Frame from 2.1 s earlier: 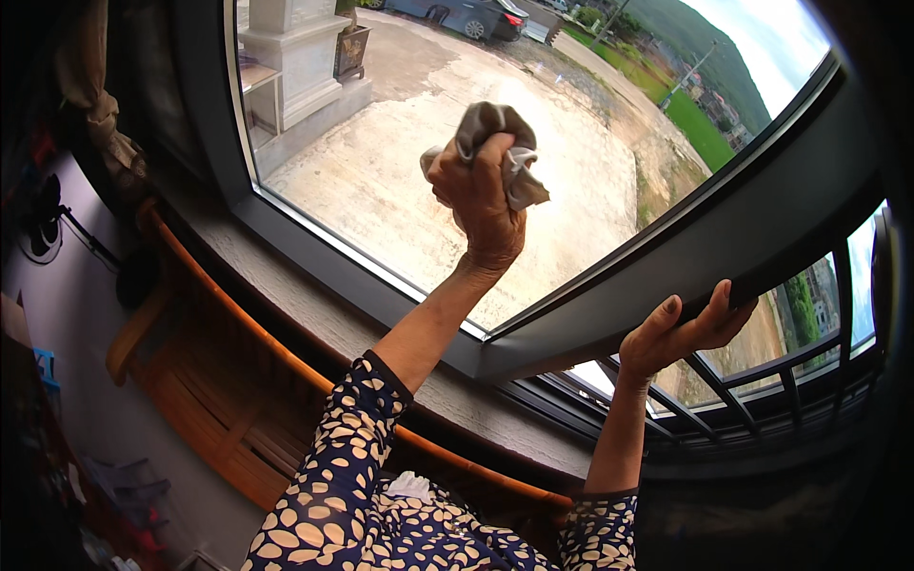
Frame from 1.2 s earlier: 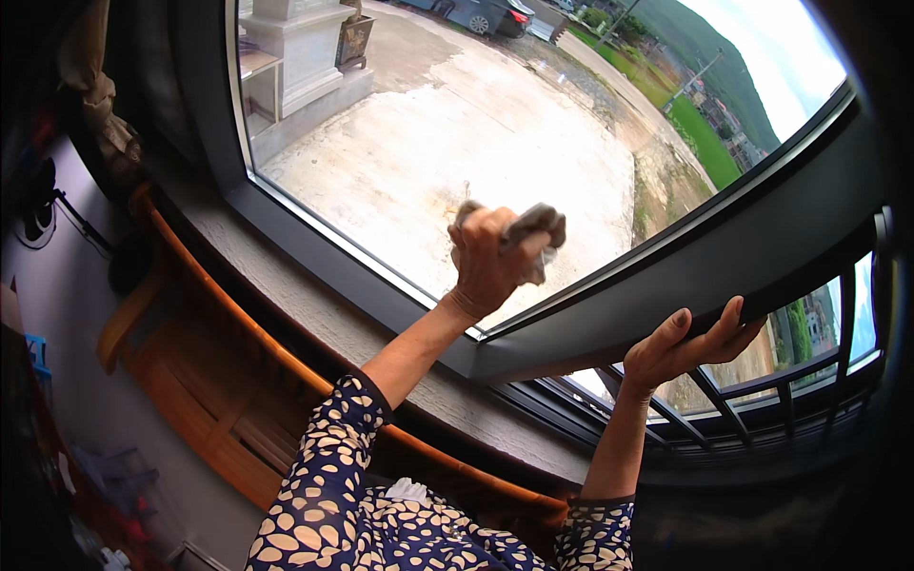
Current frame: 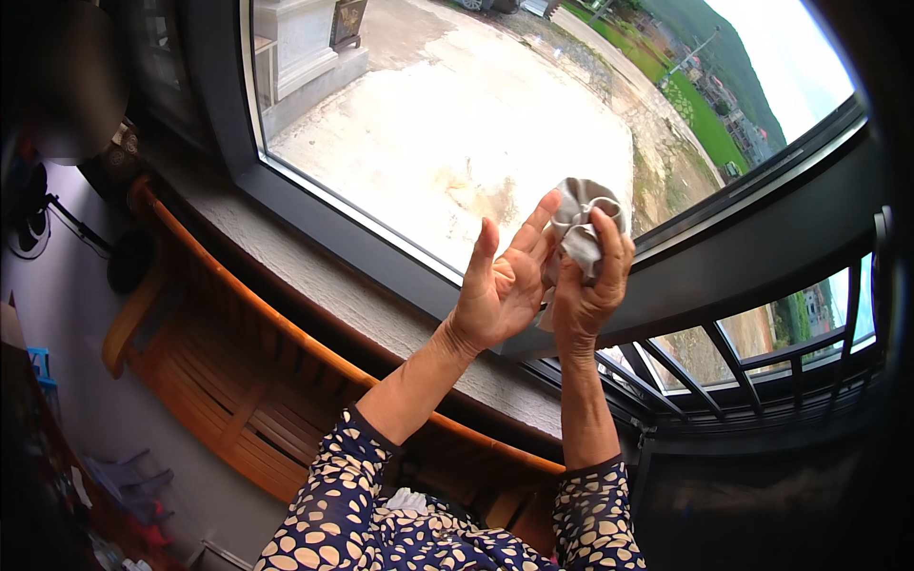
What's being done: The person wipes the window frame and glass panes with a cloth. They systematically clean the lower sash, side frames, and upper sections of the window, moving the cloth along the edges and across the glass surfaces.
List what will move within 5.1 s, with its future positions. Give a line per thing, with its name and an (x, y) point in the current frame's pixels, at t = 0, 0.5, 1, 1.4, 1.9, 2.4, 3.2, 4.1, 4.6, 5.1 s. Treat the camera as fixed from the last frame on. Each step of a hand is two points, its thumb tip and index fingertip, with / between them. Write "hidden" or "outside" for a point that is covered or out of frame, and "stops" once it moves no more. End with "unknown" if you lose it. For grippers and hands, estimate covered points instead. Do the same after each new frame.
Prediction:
crumpled grey cloth: (583, 226) (563, 207) (542, 262) (490, 214) (619, 176) (516, 113) (638, 88) (679, 80) (804, 101) outside
left hand: (482, 212)/(560, 196) (434, 317)/(421, 288) (394, 339)/(382, 308) (389, 343)/(376, 312) (385, 338)/(373, 316) (382, 340)/(368, 321) (375, 334)/(365, 326) (449, 166)/(436, 91) (510, 145)/(488, 26) (504, 144)/(484, 20)
right hand: (563, 245)/(592, 212) (534, 223)/(528, 204) (513, 278)/(512, 270) (466, 230)/(460, 217) (601, 189)/(600, 166) (487, 139)/(478, 115) (636, 109)/(650, 71) (631, 86)/(663, 60) (797, 119)/(815, 92) (611, 8)/outside

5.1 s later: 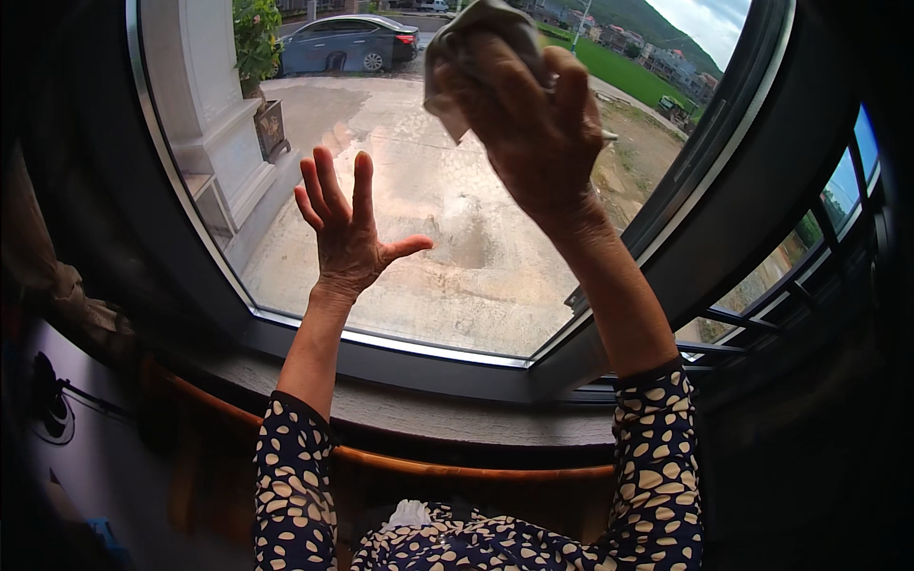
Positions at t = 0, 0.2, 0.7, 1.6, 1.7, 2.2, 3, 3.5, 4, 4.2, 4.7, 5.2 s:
crumpled grey cloth: (483, 57) (629, 21) (472, 15) (670, 54) (644, 33) (296, 30) (707, 60) outside (198, 23) (181, 62) (215, 189) (182, 124)
left hand: (434, 250)/(365, 156) (431, 249)/(366, 156) (440, 253)/(380, 163) (450, 252)/(392, 164) (450, 251)/(393, 164) (436, 239)/(398, 177) (453, 254)/(394, 165) (302, 232)/(242, 183) (173, 205)/(133, 187) (167, 206)/(130, 190) stops
right hand: (465, 92)/(456, 70) (654, 34)/outside (473, 22)/outside (661, 71)/(671, 31) (629, 50)/(638, 10) (268, 65)/(259, 46) (687, 72)/(693, 38) outside (181, 52)/(182, 26) (177, 93)/(161, 84) (208, 205)/(200, 190) (181, 159)/(163, 145)

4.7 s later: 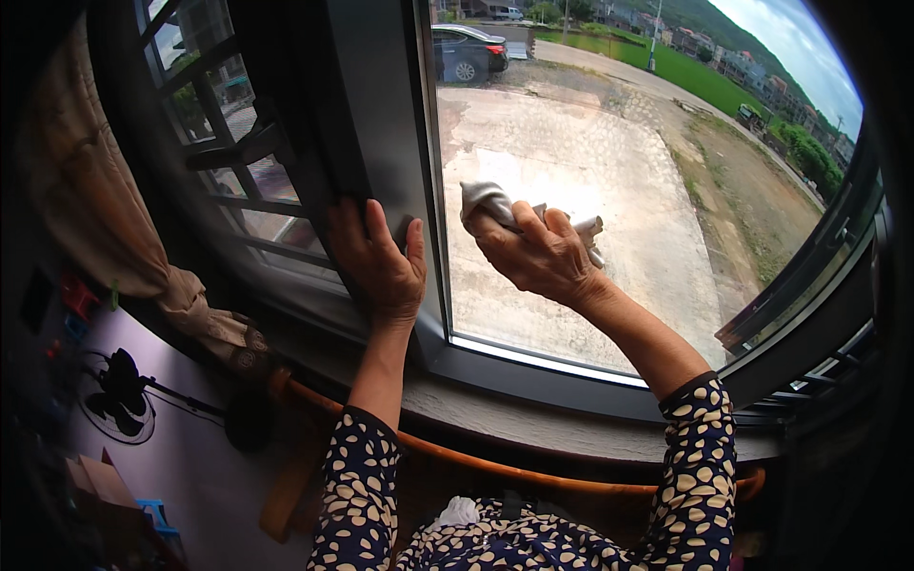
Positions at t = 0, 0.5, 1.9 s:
crumpled grey cloth: (507, 217) (470, 128) (580, 179)
right hand: (491, 233)/(483, 214) (460, 171)/(441, 147) (559, 210)/(548, 199)

